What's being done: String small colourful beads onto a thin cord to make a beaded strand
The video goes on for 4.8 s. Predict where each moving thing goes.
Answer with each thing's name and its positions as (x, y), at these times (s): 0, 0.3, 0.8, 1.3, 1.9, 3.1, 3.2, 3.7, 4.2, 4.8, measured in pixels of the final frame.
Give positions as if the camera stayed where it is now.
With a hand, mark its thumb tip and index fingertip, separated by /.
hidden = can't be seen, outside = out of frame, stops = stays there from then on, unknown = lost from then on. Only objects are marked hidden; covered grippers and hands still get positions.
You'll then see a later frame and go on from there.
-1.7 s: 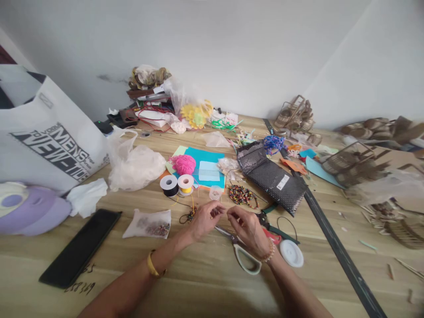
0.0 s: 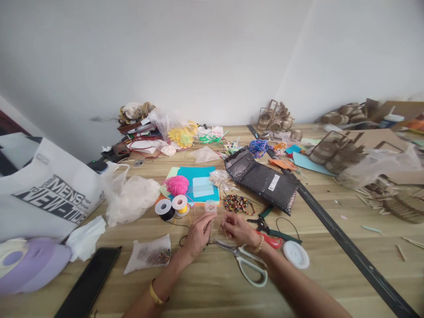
thin yellow cord: (219, 224) (219, 224) (220, 221) (222, 220) (227, 223) (223, 221) (227, 221) (237, 224) (240, 230) (229, 225)
left hand: (209, 222)/(218, 217) (213, 222)/(219, 219) (216, 222)/(223, 220) (219, 220)/(221, 222) (217, 222)/(220, 227) (218, 224)/(220, 229) (218, 223)/(220, 229) (219, 224)/(220, 229) (237, 242)/(238, 232) (232, 231)/(233, 235)
right hand: (220, 224)/(223, 228) (218, 225)/(222, 225) (219, 226)/(224, 224) (222, 223)/(226, 226) (236, 223)/(238, 229) (227, 223)/(229, 228) (234, 222)/(237, 228) (252, 226)/(258, 233) (242, 229)/(247, 236) (231, 233)/(222, 230)

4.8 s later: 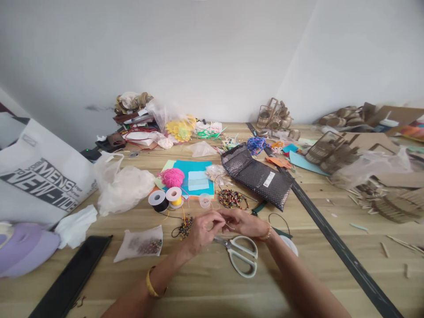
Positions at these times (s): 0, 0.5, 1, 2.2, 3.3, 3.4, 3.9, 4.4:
thin yellow cord: (222, 217) (215, 211) (213, 205) (207, 221) stops
left hand: (224, 223)/(225, 228) (212, 208)/(211, 213) (209, 212)/(210, 217) (202, 229)/(206, 226) (203, 227)/(205, 229) (203, 226)/(206, 229) (202, 219)/(201, 221) (203, 221)/(204, 220)
right hand: (223, 225)/(214, 222) (220, 215)/(224, 227) (224, 220)/(216, 206) (209, 224)/(210, 227) (209, 224)/(211, 227) (209, 224)/(211, 226) (208, 224)/(211, 226) (207, 220)/(209, 224)

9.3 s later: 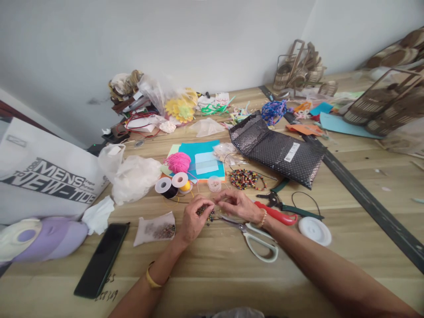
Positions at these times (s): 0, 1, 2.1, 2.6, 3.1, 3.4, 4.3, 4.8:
right hand: (217, 206)/(215, 205) (221, 200)/(223, 202) (219, 201)/(224, 204) (218, 203)/(224, 206) (218, 203)/(223, 206) (219, 201)/(222, 204) (219, 207)/(219, 210) (219, 208)/(218, 211)

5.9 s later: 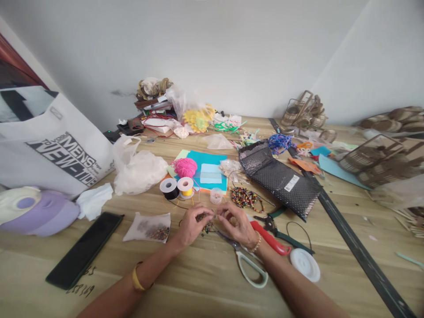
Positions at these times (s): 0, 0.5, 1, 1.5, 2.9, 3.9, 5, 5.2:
right hand: (219, 218)/(217, 216) (220, 215)/(217, 215) (215, 223)/(214, 222) (220, 215)/(219, 217) (218, 214)/(219, 217) (217, 219)/(218, 223) stops

